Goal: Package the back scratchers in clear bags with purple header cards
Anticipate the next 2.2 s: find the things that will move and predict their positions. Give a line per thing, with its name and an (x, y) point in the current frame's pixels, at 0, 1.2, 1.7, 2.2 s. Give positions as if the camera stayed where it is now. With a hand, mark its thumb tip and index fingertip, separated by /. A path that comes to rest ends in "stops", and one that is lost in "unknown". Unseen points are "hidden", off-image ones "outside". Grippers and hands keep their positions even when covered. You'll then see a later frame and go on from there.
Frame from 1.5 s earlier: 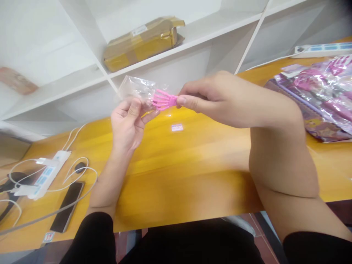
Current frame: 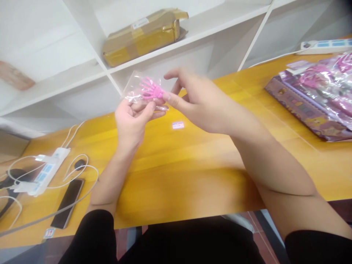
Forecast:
pink back scratcher: (158, 92) (158, 95) (158, 98) (121, 90)
clear plastic bag: (141, 89) (114, 91) (122, 91) (97, 85)
left hand: (160, 100)/(153, 96) (91, 71)/(117, 89) (130, 83)/(134, 101) (90, 73)/(110, 85)
right hand: (156, 98)/(161, 83) (161, 99)/(183, 111) (159, 101)/(182, 114) (171, 97)/(173, 110)

